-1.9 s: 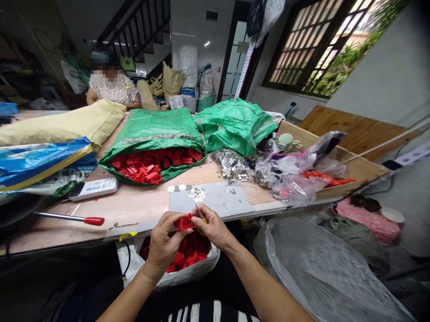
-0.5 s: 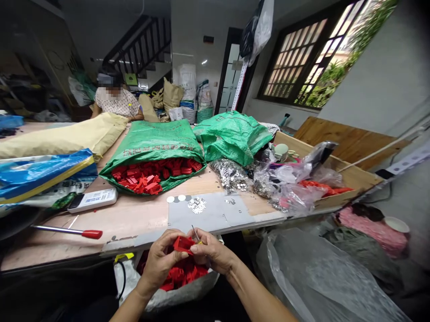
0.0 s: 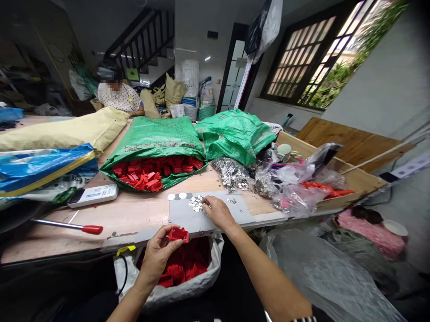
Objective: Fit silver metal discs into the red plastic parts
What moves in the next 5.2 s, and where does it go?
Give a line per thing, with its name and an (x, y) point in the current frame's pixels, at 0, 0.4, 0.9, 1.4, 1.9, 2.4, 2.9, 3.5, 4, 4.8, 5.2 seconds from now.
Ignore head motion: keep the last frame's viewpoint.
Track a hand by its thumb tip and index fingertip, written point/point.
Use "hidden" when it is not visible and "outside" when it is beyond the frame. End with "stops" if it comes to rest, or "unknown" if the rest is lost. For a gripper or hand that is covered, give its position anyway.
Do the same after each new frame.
red plastic part: (178, 234) (178, 234) (178, 228) (181, 225) (185, 227) (181, 225) (181, 225) (177, 222) (178, 220) (178, 221) (177, 224)
small yellow-handled screwdriver: (203, 222) (205, 212) (207, 203) (203, 213) (199, 221) (197, 221) (195, 219) (193, 223) (188, 227) (189, 227) (195, 225)
small silver metal disc: hidden hidden (201, 205) (194, 213) (190, 221) hidden hidden hidden hidden hidden hidden
left hand: (181, 240)/(178, 229) (181, 238)/(179, 228) (179, 231)/(178, 218) (185, 229)/(181, 215) (188, 234)/(188, 218) (183, 229)/(180, 215) (186, 230)/(183, 219) (180, 228)/(183, 218) (181, 227)/(185, 213) (181, 228)/(184, 214) (183, 228)/(181, 217)
right hand: (205, 205)/(202, 204) (200, 203)/(200, 204) (203, 206)/(200, 205) (195, 219)/(193, 213) (192, 229)/(191, 222) (195, 221)/(190, 220) (187, 223)/(191, 223) (191, 227)/(188, 223) (192, 229)/(188, 228) (190, 228)/(186, 228) (195, 229)/(190, 223)

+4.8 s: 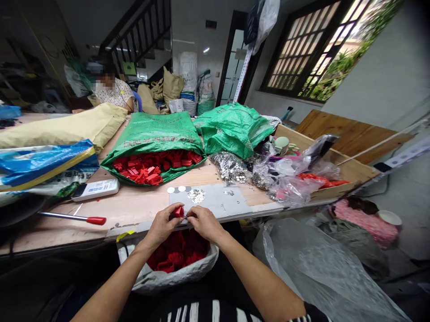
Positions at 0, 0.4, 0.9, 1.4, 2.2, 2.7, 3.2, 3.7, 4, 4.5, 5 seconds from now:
red plastic part: (178, 212) (177, 214) (180, 219) (181, 219) (179, 222) hidden hidden hidden hidden hidden hidden
red plastic part: hidden hidden hidden hidden hidden hidden hidden hidden (166, 183) (176, 213) (177, 212)
small yellow-handled screwdriver: (188, 217) (194, 215) hidden hidden hidden hidden hidden hidden (240, 197) (210, 211) (206, 212)
small metal clip: hidden hidden hidden hidden hidden hidden hidden hidden (232, 191) (200, 209) (194, 212)
left hand: (181, 218)/(184, 206) (183, 218)/(181, 208) (176, 215)/(179, 213) (177, 215)/(181, 213) (181, 219)/(178, 223) (178, 214)/(175, 216) (153, 179)/(153, 171) (157, 184)/(161, 177) (169, 187)/(166, 183) (179, 208)/(178, 202) (184, 215)/(179, 201)
right hand: (189, 218)/(186, 218) (194, 219)/(189, 214) (188, 222)/(182, 211) (188, 221)/(182, 213) (197, 212)/(190, 215) (236, 201)/(234, 196) (232, 193)/(231, 193) (233, 192)/(233, 193) (234, 192)/(234, 192) (203, 209)/(203, 210) (199, 213)/(197, 213)

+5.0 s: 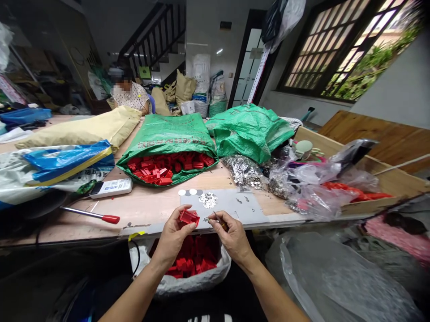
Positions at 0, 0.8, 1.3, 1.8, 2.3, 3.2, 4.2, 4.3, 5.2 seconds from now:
red plastic part: (189, 217) (194, 227) (193, 230) (195, 231) (194, 230) (196, 231) (201, 241) (201, 238) (187, 227)
small yellow-handled screwdriver: (218, 220) (209, 227) (209, 226) (212, 223) (212, 227) (215, 223) (213, 228) (213, 226) hidden
left hand: (195, 222)/(191, 206) (199, 232)/(199, 217) (198, 233)/(197, 220) (199, 235)/(199, 222) (198, 233)/(198, 221) (200, 235)/(198, 222) (207, 245)/(207, 233) (206, 244)/(206, 232) (185, 223)/(187, 223)
right hand: (211, 220)/(209, 221) (205, 228)/(200, 229) (203, 228)/(200, 231) (204, 227)/(206, 228) (203, 228)/(205, 232) (204, 228)/(209, 229) (210, 239)/(208, 232) (210, 239)/(208, 231) (207, 206)/(205, 206)

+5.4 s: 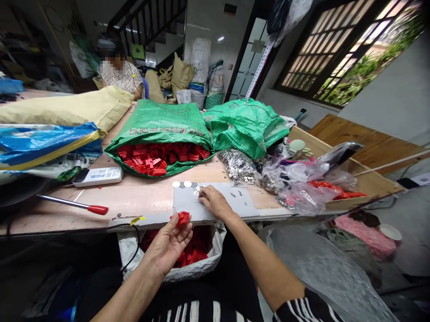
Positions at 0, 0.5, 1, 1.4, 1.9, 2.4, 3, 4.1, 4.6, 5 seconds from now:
red plastic part: (182, 219) (183, 221) (184, 215) (184, 215) (185, 216) (186, 216) (186, 216) (181, 209) stops
small yellow-handled screwdriver: hidden (206, 193) (202, 209) hidden hidden hidden (202, 215) (192, 216) (191, 216) (200, 215)
small silver metal disc: hidden (199, 194) (192, 212) hidden hidden hidden hidden hidden hidden hidden
left hand: (179, 215)/(182, 216) (186, 217)/(185, 217) (188, 217)/(182, 201) (187, 216)/(184, 200) (187, 217)/(185, 200) (188, 219)/(186, 202) (193, 222)/(188, 208) (186, 216)/(188, 201) (185, 215)/(187, 202) (188, 216)/(185, 205)
right hand: (202, 198)/(200, 198) (202, 197)/(200, 195) (194, 214)/(192, 215) (195, 222)/(191, 223) (198, 222)/(191, 222) (196, 225)/(191, 225) (195, 219)/(197, 214) (196, 217)/(192, 215) (191, 216)/(189, 215) (202, 219)/(196, 214)

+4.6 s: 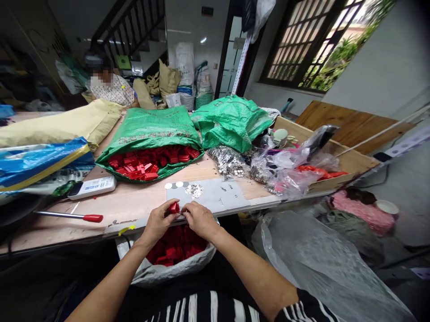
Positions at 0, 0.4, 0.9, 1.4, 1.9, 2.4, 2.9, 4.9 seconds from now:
red plastic part: (173, 208) (172, 210) (177, 217) (180, 218) (182, 228) hidden hidden hidden
small yellow-handled screwdriver: (183, 213) (192, 211) hidden hidden hidden hidden hidden hidden
left hand: (178, 213)/(179, 200) (180, 213)/(176, 203) (174, 213)/(177, 210) (176, 213)/(180, 212) (182, 225)/(179, 228) (181, 237)/(178, 234) (192, 251)/(189, 251) unknown
right hand: (184, 213)/(182, 213) (193, 214)/(188, 210) (185, 219)/(178, 211) (187, 212)/(182, 214) (187, 228)/(185, 213) (217, 199)/(215, 192) (212, 190)/(209, 187) (151, 175)/(149, 168)

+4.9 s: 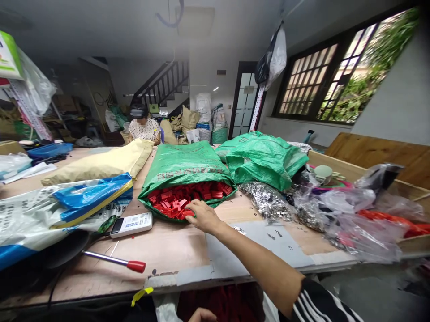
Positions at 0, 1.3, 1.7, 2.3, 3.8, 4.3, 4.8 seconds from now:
bunch of red plastic parts: (183, 211) (186, 210) (194, 221) (194, 222) (192, 217) (192, 216) (192, 212)
right hand: (188, 217)/(185, 208) (185, 204)/(186, 198) (196, 217)/(195, 210) (200, 187)/(198, 185) (191, 166)/(191, 160) unknown

